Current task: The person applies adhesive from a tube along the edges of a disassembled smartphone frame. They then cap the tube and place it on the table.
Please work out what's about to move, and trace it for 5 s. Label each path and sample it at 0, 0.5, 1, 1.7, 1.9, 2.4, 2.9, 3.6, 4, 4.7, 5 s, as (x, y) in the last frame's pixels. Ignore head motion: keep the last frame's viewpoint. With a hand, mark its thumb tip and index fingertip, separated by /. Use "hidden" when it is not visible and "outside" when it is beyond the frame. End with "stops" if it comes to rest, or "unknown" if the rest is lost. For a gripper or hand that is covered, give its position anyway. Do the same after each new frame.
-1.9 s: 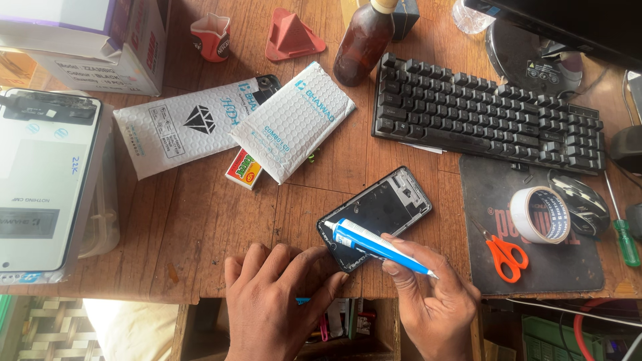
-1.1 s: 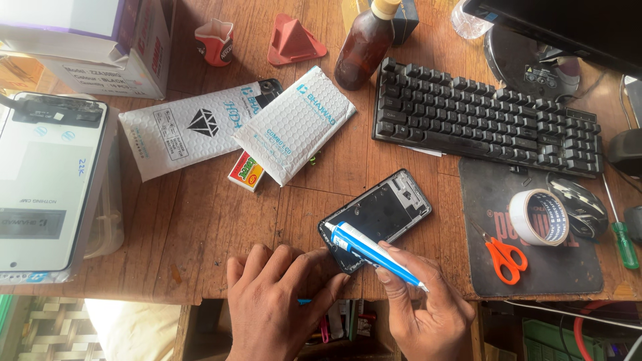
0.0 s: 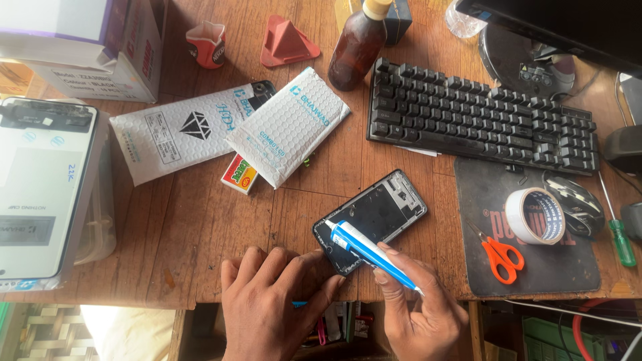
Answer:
blue and white adhesive tube: (371, 256) (366, 257) (372, 252) (381, 246) (377, 249) (381, 250) (383, 251) (382, 251) (389, 245) stops
right hand: (382, 272)/(392, 254) (376, 273)/(389, 253) (381, 268)/(395, 252) (389, 259)/(401, 244) (384, 264)/(398, 248) (388, 263)/(402, 247) (392, 263)/(403, 247) (391, 263)/(406, 247) (396, 259)/(407, 241) (399, 255)/(411, 240) (400, 255)/(411, 241)

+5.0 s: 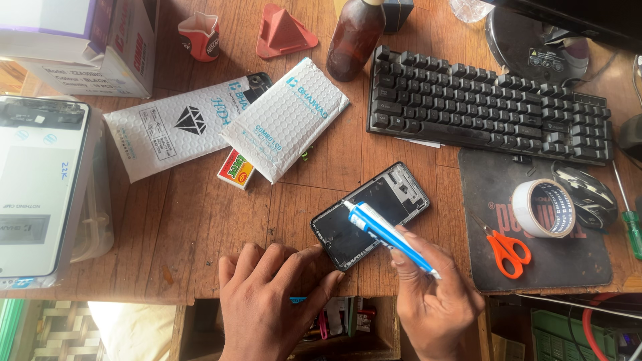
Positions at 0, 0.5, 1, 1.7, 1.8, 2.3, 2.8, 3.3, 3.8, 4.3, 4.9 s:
blue and white adhesive tube: (389, 237) (397, 233) (397, 233) (403, 229) (407, 228) (406, 228) (403, 229) (414, 223) (408, 225) (418, 221) (419, 219)
left hand: (332, 277)/(309, 260) (353, 288)/(298, 208) (352, 281)/(306, 210) (350, 284)/(306, 212) (350, 284)/(306, 212) (349, 283)/(305, 213) (351, 282)/(306, 211) (348, 284)/(304, 214) (350, 281)/(306, 212) (350, 285)/(305, 214) (340, 287)/(298, 219)
right hand: (399, 251)/(410, 236) (404, 249)/(418, 232) (404, 247)/(416, 231) (409, 244)/(425, 229) (413, 241)/(427, 226) (414, 240)/(427, 225) (411, 244)/(426, 228) (421, 236)/(434, 221) (417, 240)/(429, 223) (425, 232)/(437, 218) (425, 233)/(440, 217)

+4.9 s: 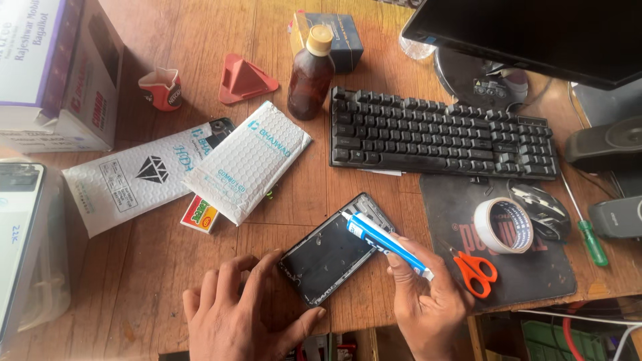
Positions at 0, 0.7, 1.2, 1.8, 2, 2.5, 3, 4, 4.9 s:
left hand: (317, 319)/(272, 253) (317, 316)/(272, 249) (318, 316)/(272, 251) (317, 315)/(272, 251) (315, 314)/(270, 254) (316, 324)/(268, 263) stops
right hand: (393, 256)/(405, 239) (393, 254)/(406, 239) (395, 253)/(405, 236) (400, 248)/(412, 233) (401, 248)/(414, 231) (406, 252)/(419, 235) (404, 255)/(416, 239) (399, 256)/(412, 242) (397, 256)/(410, 240)

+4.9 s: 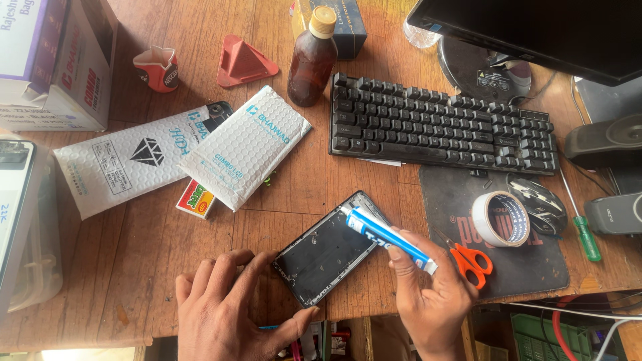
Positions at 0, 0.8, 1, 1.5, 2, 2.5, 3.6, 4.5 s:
blue and white adhesive tube: (388, 239) (393, 235) (395, 233) (398, 231) (400, 231) (405, 227) stops
right hand: (395, 250)/(408, 234) (400, 246)/(411, 229) (401, 244)/(413, 228) (404, 242)/(415, 226) stops

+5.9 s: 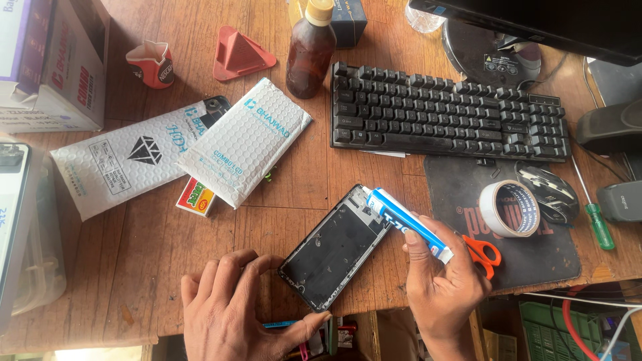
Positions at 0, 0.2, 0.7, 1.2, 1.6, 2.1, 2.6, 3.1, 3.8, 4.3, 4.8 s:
blue and white adhesive tube: (407, 223) (405, 221) (403, 223) (404, 221) (399, 221) (419, 213) (412, 206) (394, 192) (379, 229) (367, 240) (362, 238)
black disassembled smartphone frame: (336, 248) (335, 247) (334, 249) (335, 247) (334, 247) (335, 248) (335, 250) (338, 254) (350, 257) stops
left hand: (319, 322)/(267, 261) (322, 320)/(266, 262) (323, 323)/(268, 264) (321, 321)/(266, 264) (322, 324)/(267, 265) (322, 321)/(266, 261) (322, 324)/(266, 262) (343, 330)/(282, 284) (354, 339)/(311, 267) (313, 285)/(293, 257) (309, 284)/(294, 256)
right hand: (410, 233)/(425, 219) (409, 233)/(421, 218) (406, 233)/(418, 220) (407, 231)/(420, 218) (402, 233)/(416, 218) (432, 226)/(434, 211) (425, 221)/(424, 207) (408, 204)/(407, 191) (389, 245)/(396, 228) (371, 257)/(384, 234) (367, 255)/(380, 235)

